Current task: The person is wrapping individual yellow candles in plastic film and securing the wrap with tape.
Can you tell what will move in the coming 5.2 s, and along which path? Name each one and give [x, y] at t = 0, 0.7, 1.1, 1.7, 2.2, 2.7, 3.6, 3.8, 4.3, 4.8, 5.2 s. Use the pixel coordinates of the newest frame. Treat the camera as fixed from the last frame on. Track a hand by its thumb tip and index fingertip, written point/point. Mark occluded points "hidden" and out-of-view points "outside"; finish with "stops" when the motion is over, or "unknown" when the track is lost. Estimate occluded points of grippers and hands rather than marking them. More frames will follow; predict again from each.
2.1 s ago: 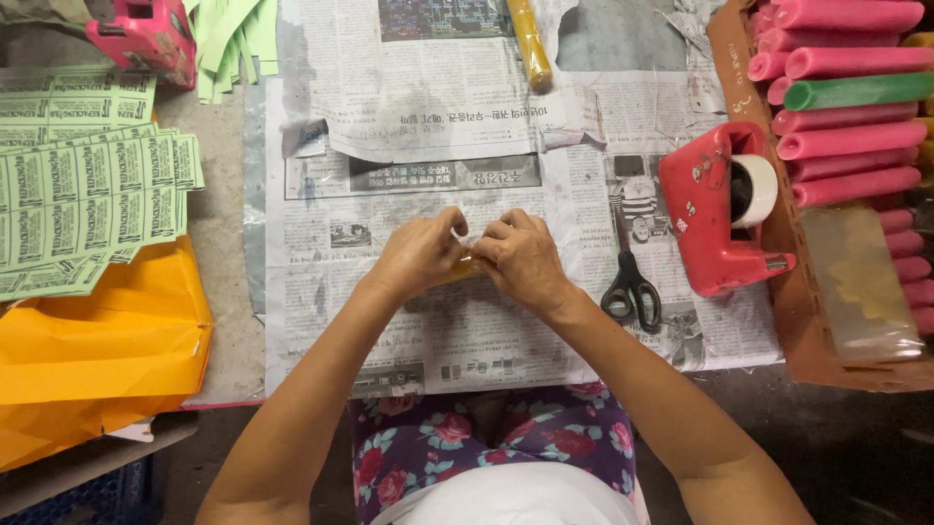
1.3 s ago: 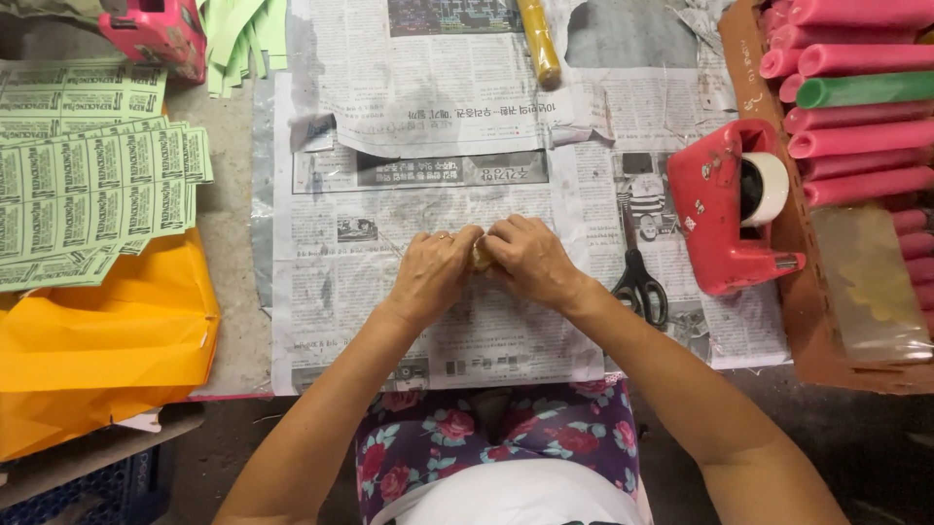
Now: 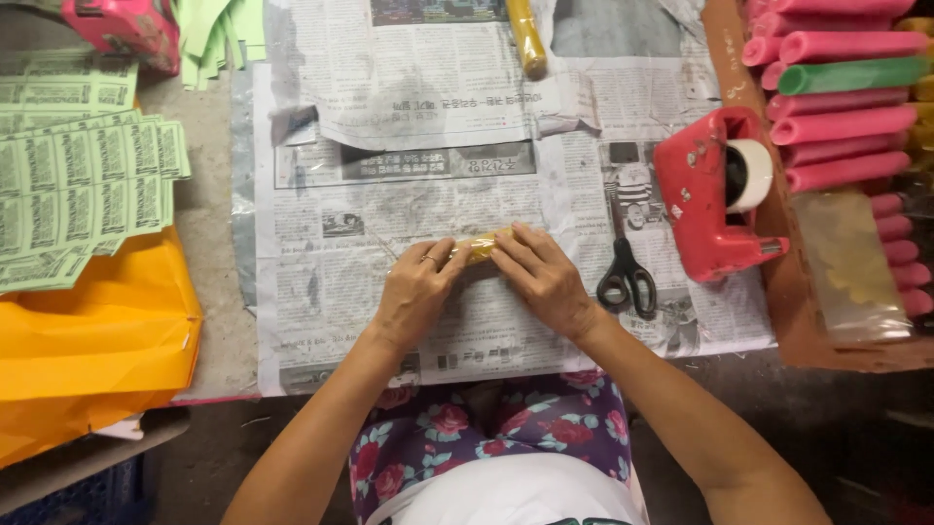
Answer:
yellow candle wrapped in clear film: [467, 251] [477, 250] [477, 250] [479, 248] [480, 245] [473, 245] [451, 251] [454, 250] [472, 243] [477, 270] [510, 255]
left hand: [453, 265]/[467, 248] [452, 268]/[466, 253] [452, 269]/[466, 253] [453, 268]/[467, 249] [452, 261]/[471, 242] [455, 262]/[467, 247] [454, 271]/[465, 259] [452, 273]/[464, 260] [446, 269]/[465, 246] [497, 269]/[486, 230] [532, 251]/[536, 219]
right hand: [502, 263]/[493, 253] [792, 244]/[782, 246] [773, 240]/[771, 234] [785, 231]/[787, 230] [782, 265]/[787, 267] [672, 320]/[666, 316] [470, 238]/[477, 221] [473, 243]/[492, 215] [491, 262]/[491, 210] [638, 345]/[640, 307] [647, 335]/[642, 304]

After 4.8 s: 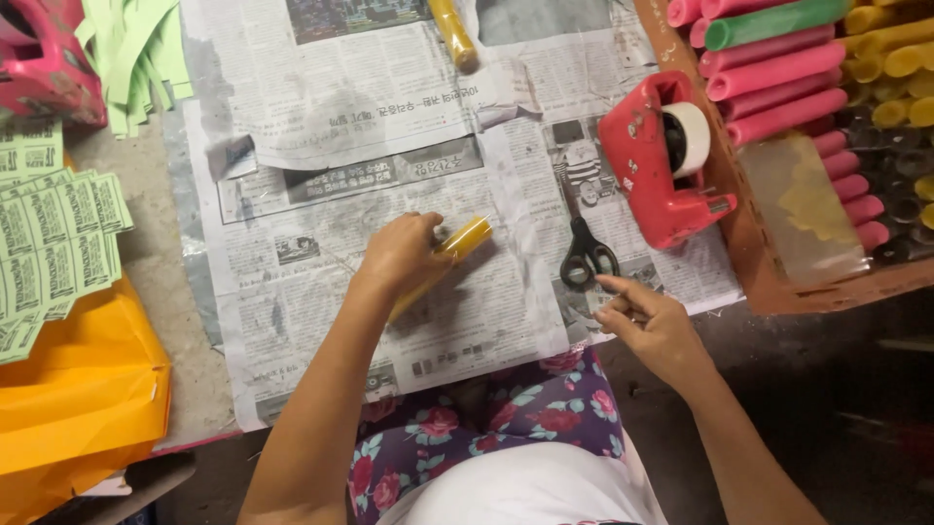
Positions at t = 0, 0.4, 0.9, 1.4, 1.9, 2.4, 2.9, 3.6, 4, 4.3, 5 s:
yellow candle wrapped in clear film: [438, 267] [461, 247] [451, 225] [456, 226] [475, 227] [475, 227] [477, 223] [459, 215] [464, 227] [469, 231] [501, 231]
left hand: [457, 263]/[442, 226] [480, 240]/[482, 208] [458, 254]/[454, 192] [478, 223]/[453, 178] [491, 232]/[469, 182] [486, 232]/[465, 182] [493, 222]/[472, 175] [485, 222]/[458, 153] [483, 203]/[471, 161] [490, 207]/[489, 167] [515, 250]/[484, 173]
right hand: [602, 315]/[599, 278] [608, 304]/[600, 275] [449, 248]/[460, 206] [557, 243]/[565, 208] [725, 178]/[721, 176] [751, 194]/[745, 192] [665, 277]/[658, 279] [509, 169]/[469, 181] [487, 185]/[473, 171] [475, 193]/[477, 177] [485, 200]/[470, 171]

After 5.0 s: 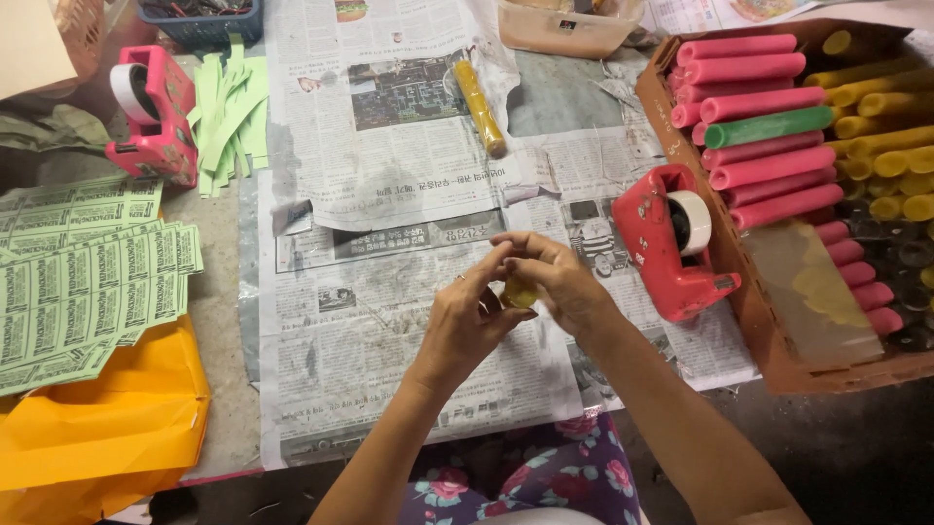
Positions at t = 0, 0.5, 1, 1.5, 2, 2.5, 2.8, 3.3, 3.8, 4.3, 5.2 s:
yellow candle wrapped in clear film: [520, 293] [492, 283] [494, 281] [486, 293] [496, 298] [498, 299] [501, 297] [490, 292] [489, 287] [492, 286] [516, 281]
left hand: [531, 311]/[507, 243] [511, 292]/[493, 254] [509, 292]/[483, 262] [493, 299]/[485, 257] [507, 307]/[493, 265] [508, 307]/[495, 266] [505, 305]/[495, 264] [508, 293]/[494, 245] [512, 284]/[496, 232] [511, 265]/[502, 232] [529, 300]/[504, 245]
right hand: [507, 266]/[495, 241] [535, 283]/[530, 250] [485, 300]/[489, 286] [528, 306]/[529, 268] [725, 269]/[721, 269] [750, 278]/[749, 275] [735, 306]/[735, 309] [662, 324]/[653, 316] [528, 243]/[499, 252] [529, 238]/[501, 245] [502, 254]/[509, 216]

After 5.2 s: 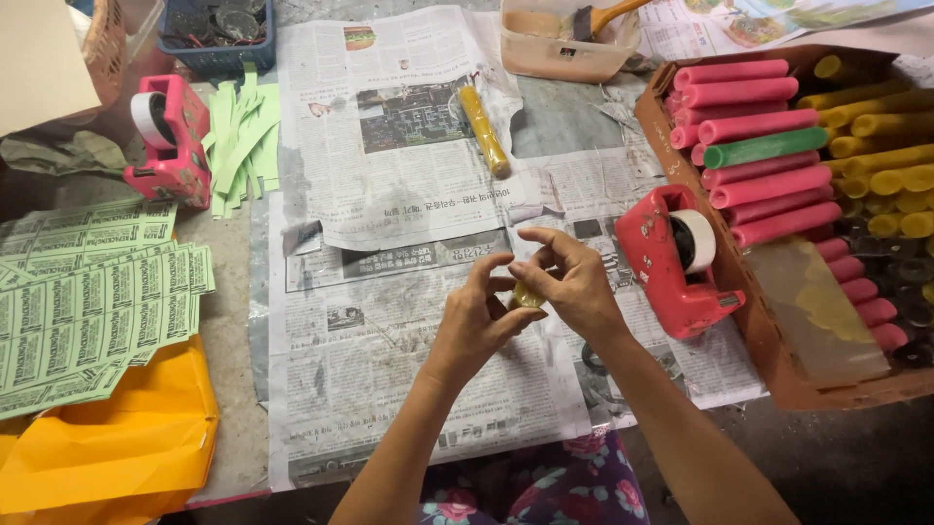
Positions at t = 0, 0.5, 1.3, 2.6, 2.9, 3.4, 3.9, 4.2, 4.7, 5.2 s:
yellow candle wrapped in clear film: [527, 295] [520, 303] [526, 305] [525, 308] [542, 317] [511, 296] [489, 280] [482, 280] [493, 277] [497, 282]
left hand: [540, 313]/[514, 260] [528, 320]/[529, 274] [525, 324]/[518, 281] [538, 326]/[530, 282] [539, 332]/[530, 287] [416, 375]/[443, 313] [516, 301]/[473, 241] [501, 287]/[475, 253] [505, 283]/[487, 258] [508, 299]/[488, 266]
right hand: [512, 268]/[518, 232] [508, 273]/[486, 255] [520, 334]/[516, 316] [538, 374]/[524, 368] [540, 335]/[514, 362] [505, 299]/[503, 292] [483, 309]/[482, 284] [473, 306]/[479, 287] [485, 310]/[489, 278] [493, 313]/[500, 304]

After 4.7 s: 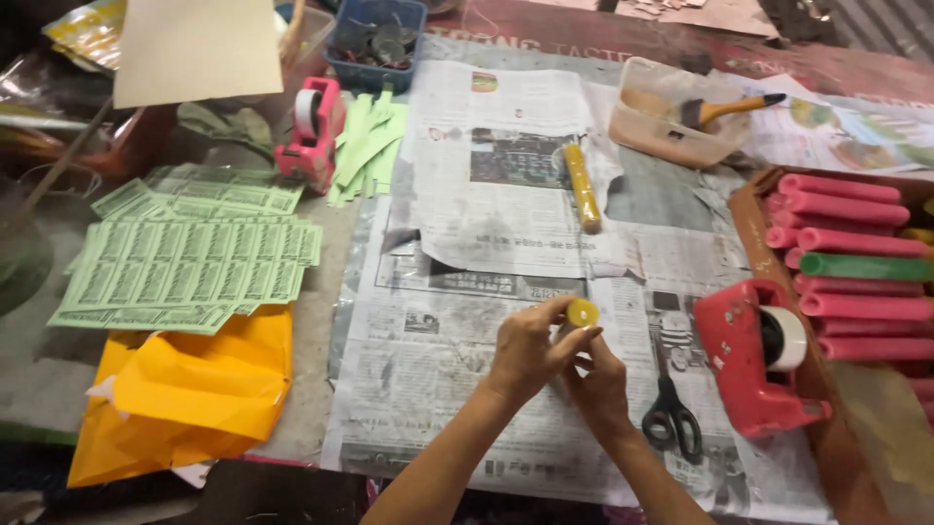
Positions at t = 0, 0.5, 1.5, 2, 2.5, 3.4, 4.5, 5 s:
left hand: [595, 330]/[581, 303] [602, 345]/[583, 309] [594, 341]/[587, 306] [597, 338]/[587, 307] [592, 343]/[577, 309] [593, 339]/[583, 307] [597, 340]/[579, 291] [600, 329]/[603, 296]
right hand: [560, 351]/[571, 323] [563, 357]/[571, 351] unknown

